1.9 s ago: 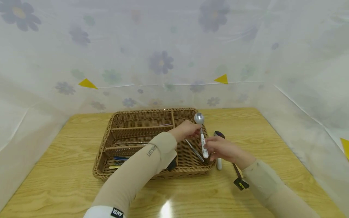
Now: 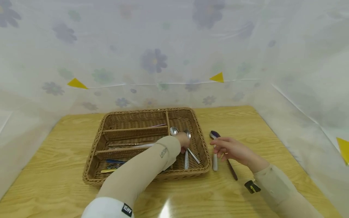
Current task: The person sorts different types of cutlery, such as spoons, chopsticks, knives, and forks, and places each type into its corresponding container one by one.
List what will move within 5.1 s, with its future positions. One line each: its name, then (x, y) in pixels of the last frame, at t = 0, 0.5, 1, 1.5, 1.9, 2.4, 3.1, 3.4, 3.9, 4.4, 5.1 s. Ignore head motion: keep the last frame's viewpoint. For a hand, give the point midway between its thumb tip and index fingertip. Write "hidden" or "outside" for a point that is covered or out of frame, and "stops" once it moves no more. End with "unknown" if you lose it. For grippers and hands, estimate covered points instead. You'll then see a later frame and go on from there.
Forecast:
long purple spoon: (226, 155) (226, 155) (225, 155) (226, 147) (223, 140) (209, 133) (192, 134) (189, 136) (186, 140) (183, 146) (182, 147)
left hand: (187, 145) (188, 139) (182, 127) (179, 128) (180, 130) (184, 129) (189, 126) (190, 129) (188, 133) (184, 136) (185, 139)
right hand: (213, 143) (226, 155) (233, 170) (233, 161) (225, 153) (212, 147) (195, 148) (191, 150) (196, 146) (202, 144) (211, 144)

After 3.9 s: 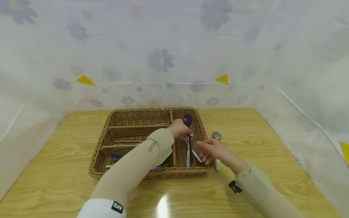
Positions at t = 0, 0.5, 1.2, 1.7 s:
long purple spoon: (189, 139) (186, 144) stops
left hand: (191, 132) (187, 135) (188, 138) (188, 130)
right hand: (198, 145) (205, 143) (214, 144) (220, 160)

